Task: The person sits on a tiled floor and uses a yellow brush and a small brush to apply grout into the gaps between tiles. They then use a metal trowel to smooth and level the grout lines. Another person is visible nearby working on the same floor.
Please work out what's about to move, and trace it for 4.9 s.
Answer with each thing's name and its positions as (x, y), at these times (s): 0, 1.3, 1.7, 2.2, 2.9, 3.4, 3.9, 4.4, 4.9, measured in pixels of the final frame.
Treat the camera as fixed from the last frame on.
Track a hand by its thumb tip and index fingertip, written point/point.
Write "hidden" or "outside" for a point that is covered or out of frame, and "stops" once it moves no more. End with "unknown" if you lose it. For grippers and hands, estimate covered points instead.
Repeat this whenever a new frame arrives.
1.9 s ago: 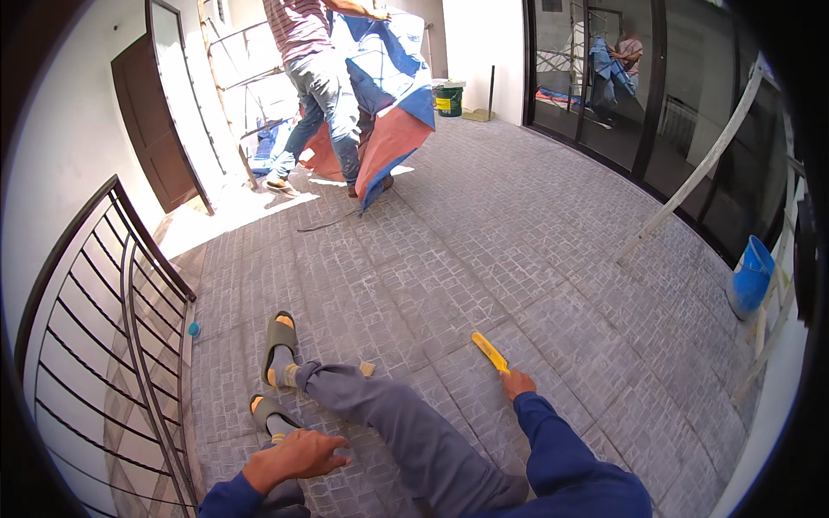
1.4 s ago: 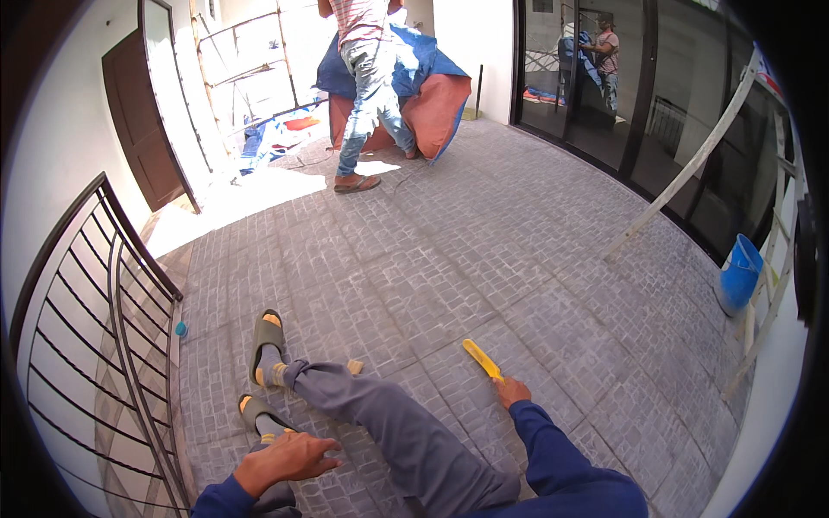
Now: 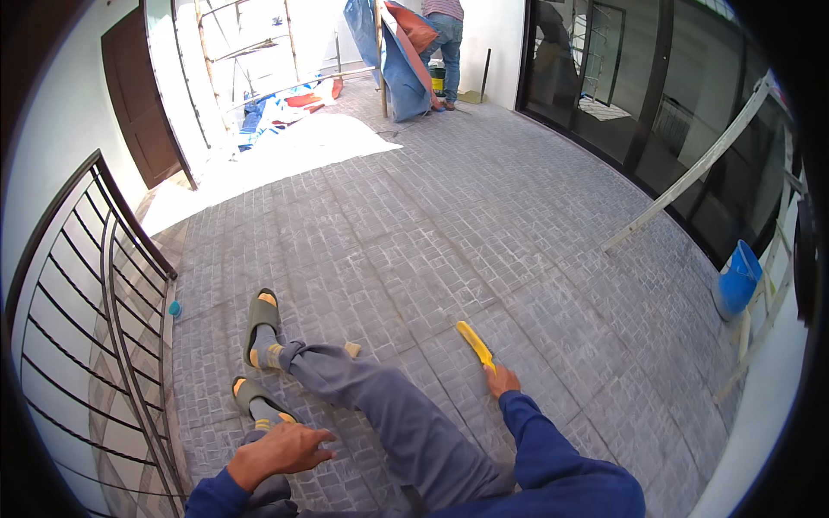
yellow wire brush: (479, 348) (499, 368) (483, 350) (480, 338) (483, 366) (484, 366) (484, 366) (484, 367) (494, 385)
left hand: (336, 457)/(331, 441) (329, 464)/(325, 447) (330, 457)/(325, 440) (335, 458)/(329, 442) (330, 456)/(325, 441) (324, 456)/(318, 440) (322, 454)/(317, 439) (317, 454)/(312, 439) (310, 456)/(307, 438)
right hand: (485, 368)/(495, 375) (505, 389)/(513, 398) (490, 368)/(499, 377) (485, 357)/(494, 367) (489, 387)/(497, 397) (488, 386)/(496, 397) (488, 387)/(495, 398) (487, 388)/(495, 398) (503, 405)/(512, 414)

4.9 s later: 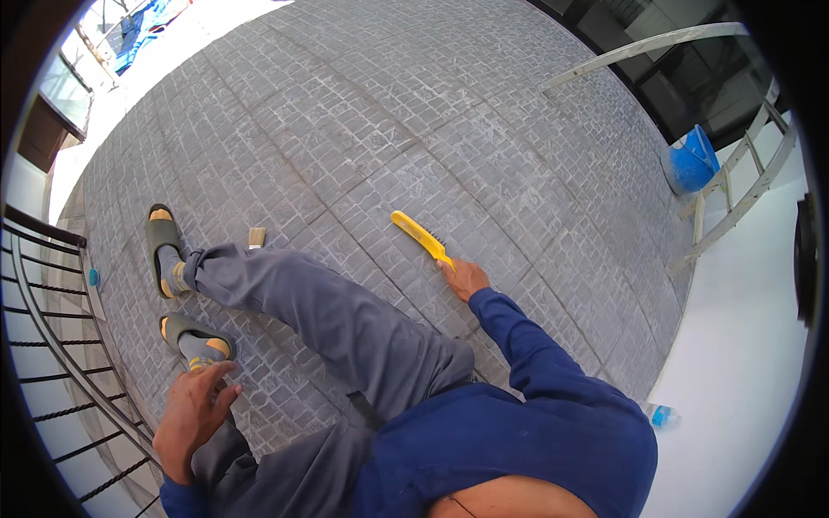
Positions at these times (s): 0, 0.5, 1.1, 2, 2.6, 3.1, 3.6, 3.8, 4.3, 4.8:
yellow wire brush: (427, 241) (422, 208) (469, 259) (479, 270) (453, 209) (444, 193) (499, 259) (488, 240) (467, 206) (473, 228)
left hand: (239, 396)/(229, 374) (251, 391)/(243, 370) (242, 395)/(235, 371) (244, 394)/(237, 372) (241, 391)/(233, 368) (256, 392)/(249, 370) (235, 398)/(230, 375) (243, 390)/(239, 368) (253, 391)/(245, 371) (260, 385)/(250, 367)
right hand: (441, 264)/(454, 272) (433, 231)/(447, 243) (478, 276)/(490, 286) (487, 289)/(500, 299) (464, 233)/(478, 246) (453, 214)/(467, 228) (506, 277)/(516, 288) (496, 257)/(508, 271) (475, 225)/(490, 241) (487, 250)/(496, 258)

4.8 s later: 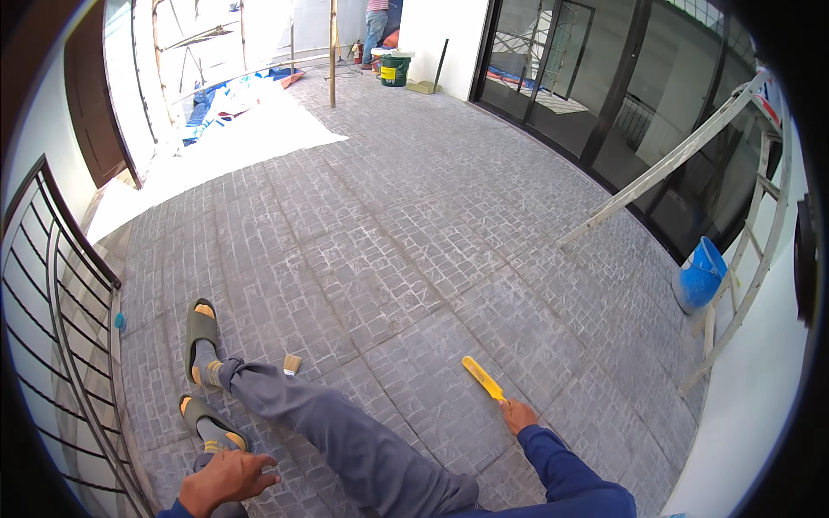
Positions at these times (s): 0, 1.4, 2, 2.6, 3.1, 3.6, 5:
yellow wire brush: (488, 382) (474, 366) (454, 324) (487, 371) (494, 389) (491, 358) (522, 418)
left hand: (278, 484)/(270, 468) (266, 482)/(263, 463) (273, 479)/(272, 460) (267, 483)/(267, 464) (258, 485)/(257, 465) (262, 484)/(263, 464) (252, 483)/(252, 463)
right hand: (499, 402)/(508, 408) (484, 385)/(494, 395) (462, 342)/(472, 351) (497, 393)/(506, 403) (504, 412)/(512, 423) (499, 381)/(507, 393) (527, 436)/(536, 448)

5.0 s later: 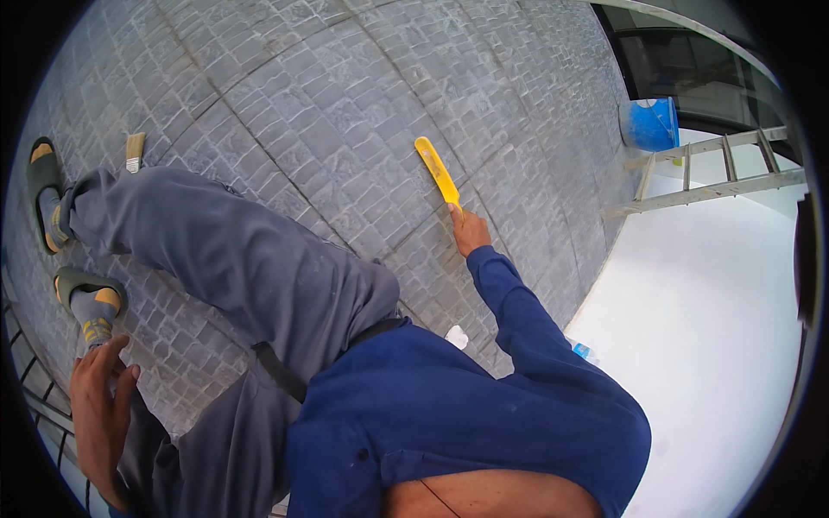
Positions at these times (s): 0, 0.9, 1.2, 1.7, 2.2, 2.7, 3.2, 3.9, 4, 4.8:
yellow wire brush: (442, 177) (412, 126) (384, 63) (353, 107) (354, 122) (351, 104) (396, 177) (333, 83) (344, 109) hidden
left hand: (127, 378)/(114, 346) (134, 374)/(122, 341) (137, 376)/(120, 350) (144, 372)/(129, 347) (132, 381)/(115, 354) (135, 376)/(121, 345) (129, 383)/(115, 355) (130, 395)/(113, 366) (135, 392)/(118, 365) unknown
right hand: (449, 204)/(456, 220) (421, 152)/(432, 170) (387, 84)/(402, 103) (364, 128)/(379, 145) (366, 144)/(382, 159) (363, 128)/(379, 147) (405, 202)/(418, 217) (348, 107)/(362, 130) (360, 143)/(371, 169) (92, 351)/(96, 333)

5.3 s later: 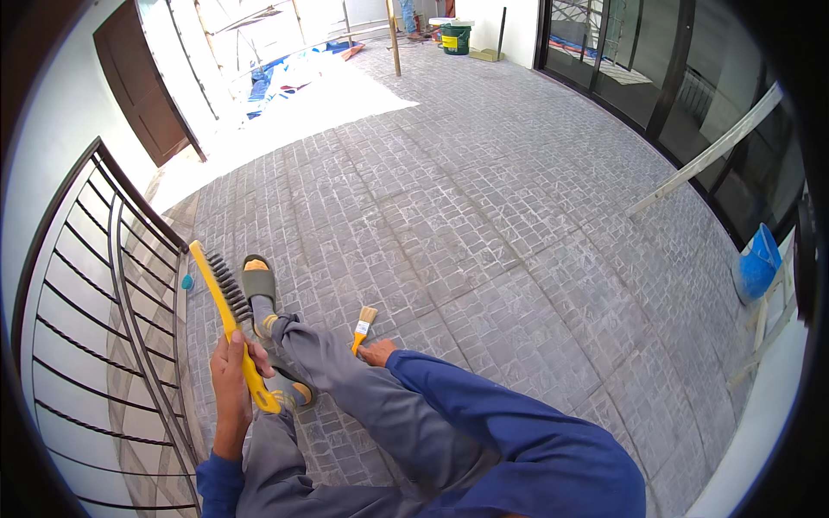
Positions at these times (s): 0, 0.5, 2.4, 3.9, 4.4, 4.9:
yellow wire brush: (231, 326) (248, 327) (229, 362) hidden (242, 364) hidden
small paintbrush with yellow and black handle: (361, 332) (361, 331) (594, 332) (569, 336) (547, 332) (510, 306)
left hand: (231, 332)/(247, 344) (248, 334)/(261, 348) (228, 358)/(239, 366) unknown
right hand: (366, 357)/(363, 354) (364, 352)/(356, 344) (593, 316)/(591, 327) (574, 322)/(577, 324) (547, 315)/(551, 317) (519, 298)/(519, 298)

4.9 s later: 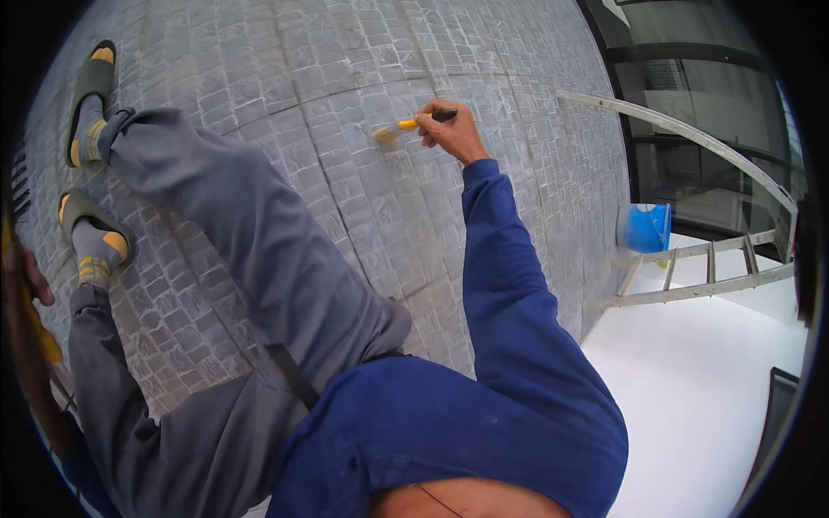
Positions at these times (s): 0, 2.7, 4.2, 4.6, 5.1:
small paintbrush with yellow and black handle: (408, 126) (486, 222) (392, 130) (395, 215) (375, 118)
right hand: (420, 118)/(418, 119) (489, 214)/(487, 215) (400, 141)/(395, 137) (392, 199)/(390, 202) (381, 102)/(377, 102)

